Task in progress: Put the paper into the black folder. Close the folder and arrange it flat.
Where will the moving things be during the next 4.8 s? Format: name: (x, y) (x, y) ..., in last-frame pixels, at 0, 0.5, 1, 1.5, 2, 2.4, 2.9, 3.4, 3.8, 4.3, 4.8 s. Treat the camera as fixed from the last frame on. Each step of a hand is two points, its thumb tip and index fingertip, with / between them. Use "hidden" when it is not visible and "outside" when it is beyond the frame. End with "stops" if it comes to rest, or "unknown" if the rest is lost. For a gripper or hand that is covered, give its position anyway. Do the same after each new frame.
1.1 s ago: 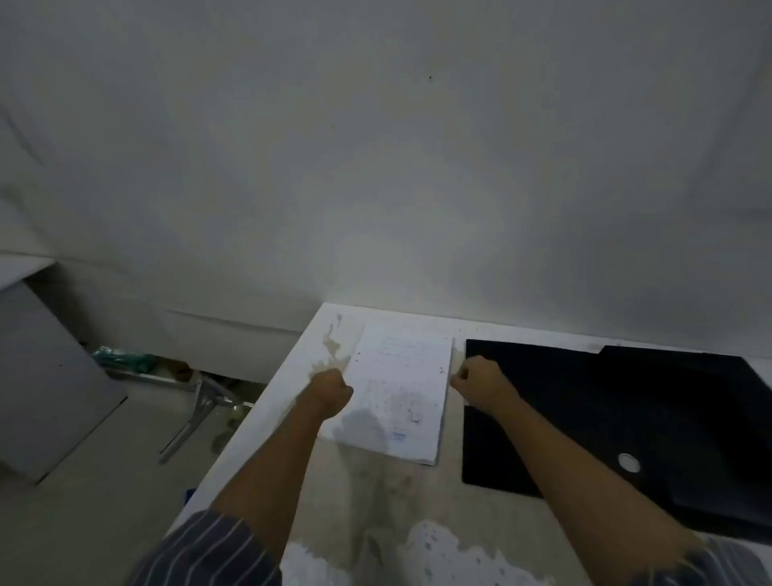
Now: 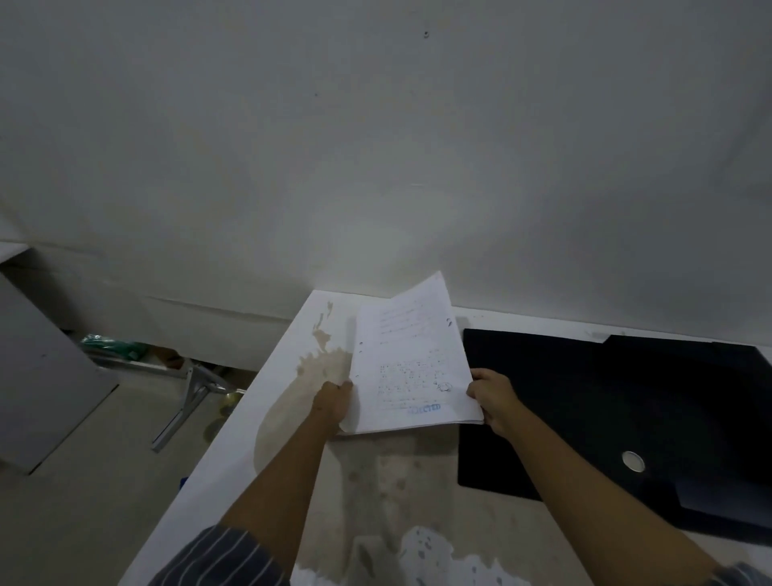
stack of handwritten white paper: (408, 360) (532, 404) (560, 418) (594, 420) (619, 426) (691, 425) (731, 428) stops
black box folder: (625, 425) (625, 425) (625, 425) (649, 438) (658, 440) (615, 434) (630, 429) (650, 431) (650, 431) (652, 432) (741, 442)
left hand: (348, 383)/(338, 393) (463, 401)/(457, 403) (494, 419)/(491, 420) (526, 418)/(517, 420) (543, 422)/(534, 423) (607, 429)/(597, 435) (651, 442)/(639, 425) (647, 437)/(623, 437) (499, 401)/(485, 399) (472, 410)/(453, 408) (574, 331)/(587, 330)
right hand: (473, 396)/(460, 381) (607, 438)/(601, 436) outside outside outside outside outside (745, 463)/outside (577, 512)/(564, 458) (579, 503)/(570, 459) (574, 341)/(560, 325)

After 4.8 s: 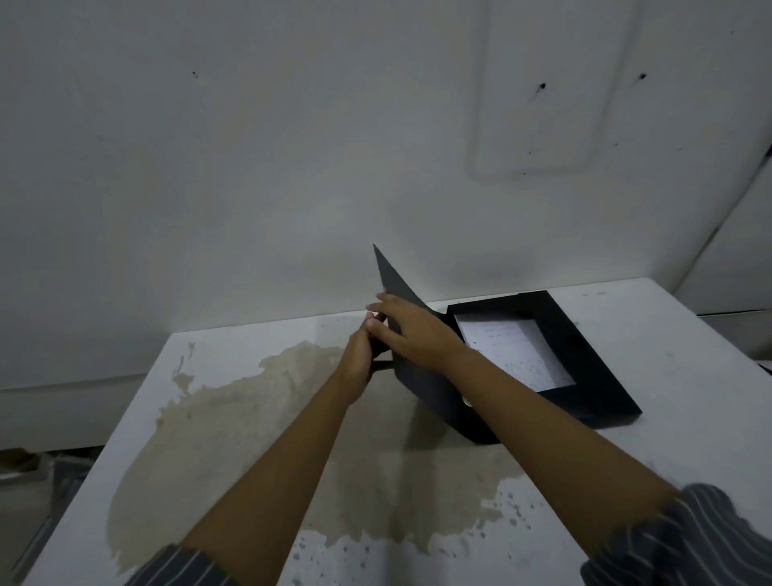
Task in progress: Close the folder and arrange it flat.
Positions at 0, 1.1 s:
black box folder: (501, 365) (541, 369)
left hand: (374, 313)/(393, 309) (524, 392)/(512, 367)
right hand: (371, 321)/(367, 310) (590, 372)/(598, 349)

